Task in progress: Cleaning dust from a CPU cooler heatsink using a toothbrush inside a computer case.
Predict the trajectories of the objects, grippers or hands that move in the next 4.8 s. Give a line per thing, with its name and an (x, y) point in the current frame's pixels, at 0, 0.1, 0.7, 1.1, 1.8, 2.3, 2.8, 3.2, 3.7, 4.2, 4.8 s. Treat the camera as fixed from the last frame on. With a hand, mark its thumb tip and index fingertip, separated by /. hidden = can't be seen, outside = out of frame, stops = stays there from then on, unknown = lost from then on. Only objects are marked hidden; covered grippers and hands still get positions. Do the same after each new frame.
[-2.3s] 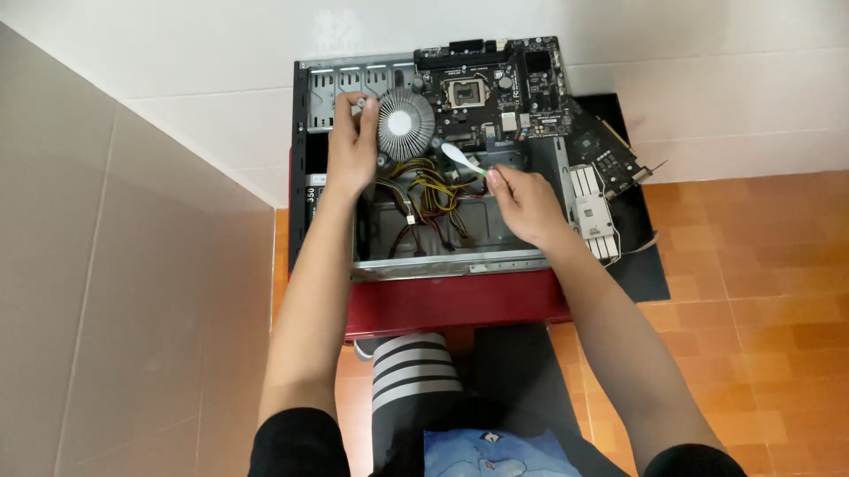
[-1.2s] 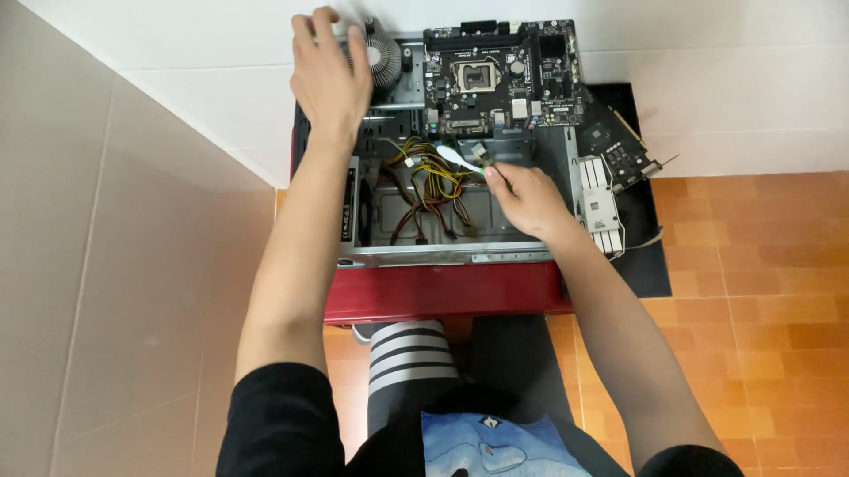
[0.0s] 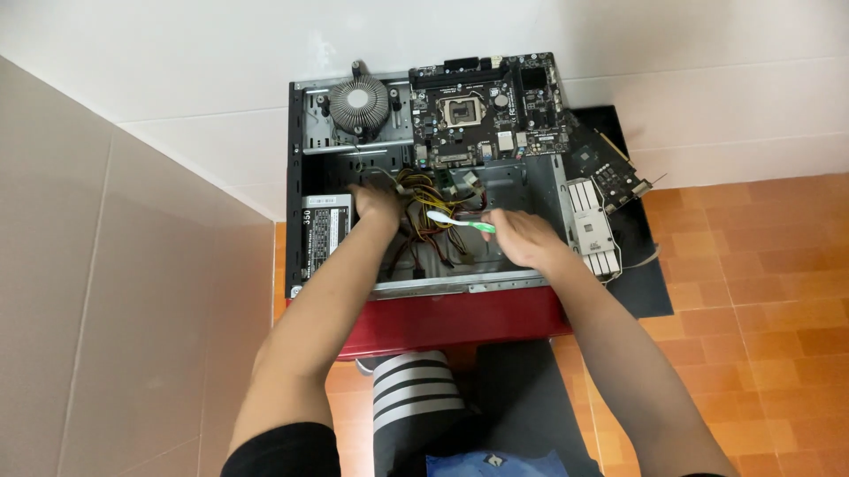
white and green toothbrush: (467, 224) (464, 223) (466, 209) (470, 211) (468, 211) (469, 207) stops
white power connector with multicolored wire bundle: (427, 192) (427, 194) (433, 215) (455, 236) (440, 218) (435, 207) (430, 202) stops
left hand: (390, 206)/(383, 196) (390, 200)/(383, 194) (435, 230)/(442, 207) (451, 250)/(478, 222) (445, 223)/(439, 215) (443, 208)/(441, 196) (441, 203)/(438, 197) (435, 202)/(432, 210) stops
right hand: (497, 215)/(490, 249) (497, 218)/(488, 248) (482, 223)/(495, 236) (479, 217)/(501, 241) (485, 217)/(495, 242) (489, 217)/(490, 239) (486, 214)/(487, 236) (487, 211)/(491, 236) (480, 212)/(496, 239) (482, 206)/(498, 237) (478, 211)/(494, 237)

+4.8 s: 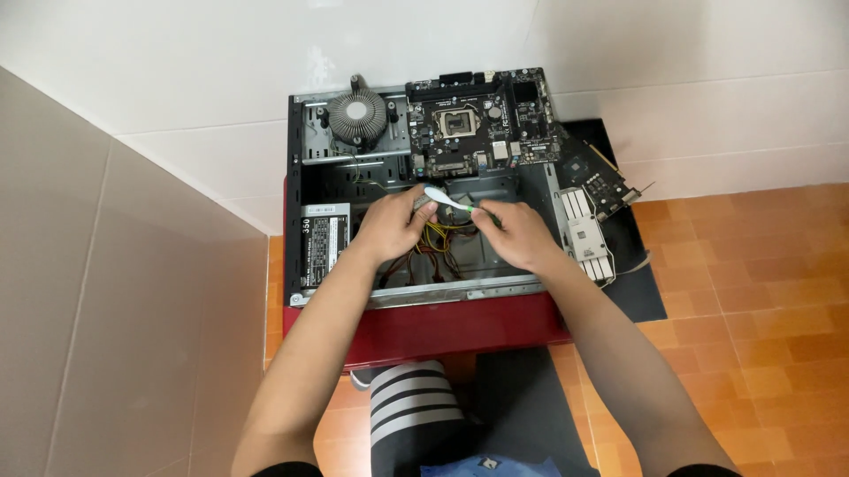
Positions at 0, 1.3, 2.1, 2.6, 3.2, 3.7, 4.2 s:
left hand: (435, 203)/(429, 213) (435, 203)/(425, 214) (430, 199)/(428, 210) (428, 196)/(430, 201) (432, 201)/(431, 186) (431, 208)/(441, 178) (414, 202)/(437, 177)

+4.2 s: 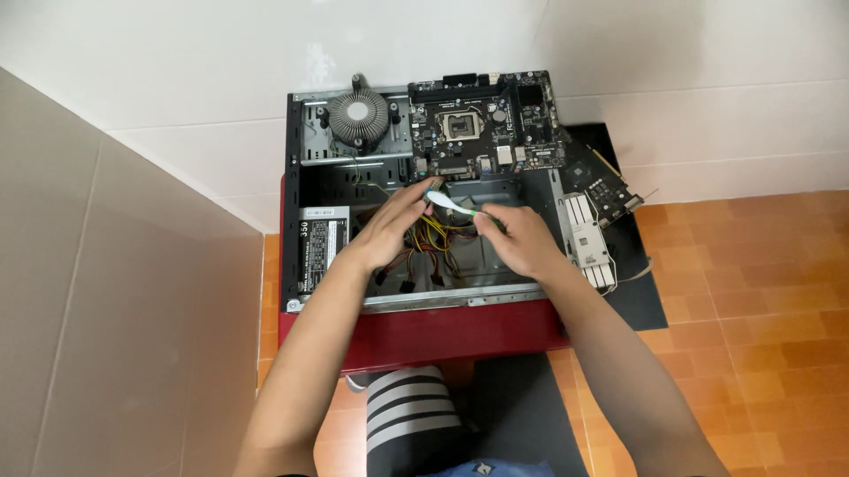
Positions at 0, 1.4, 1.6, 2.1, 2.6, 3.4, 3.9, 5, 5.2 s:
white power connector with multicolored wire bundle: (428, 208) (426, 191) (427, 191) (426, 191) (426, 190) (427, 203) (422, 205) (418, 197) (410, 194)
left hand: (412, 205)/(435, 179) (438, 213)/(430, 169) (438, 213)/(430, 169) (437, 214)/(429, 168) (437, 212)/(428, 172) (433, 213)/(434, 181) (436, 222)/(436, 186) (431, 207)/(427, 185) (427, 202)/(424, 185)

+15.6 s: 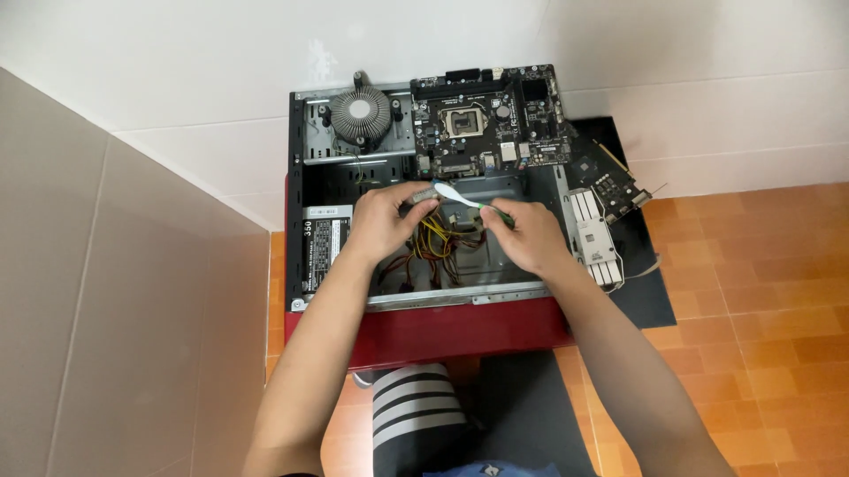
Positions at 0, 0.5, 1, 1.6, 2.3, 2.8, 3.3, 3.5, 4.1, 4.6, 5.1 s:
left hand: (433, 204)/(432, 188) (430, 202)/(433, 186) (429, 201)/(432, 185) (427, 198)/(424, 180) (433, 203)/(431, 189) (432, 199)/(429, 187) (429, 198)/(424, 186) (427, 197)/(424, 185) (422, 199)/(423, 190) (403, 187)/(429, 179) (424, 208)/(429, 187)

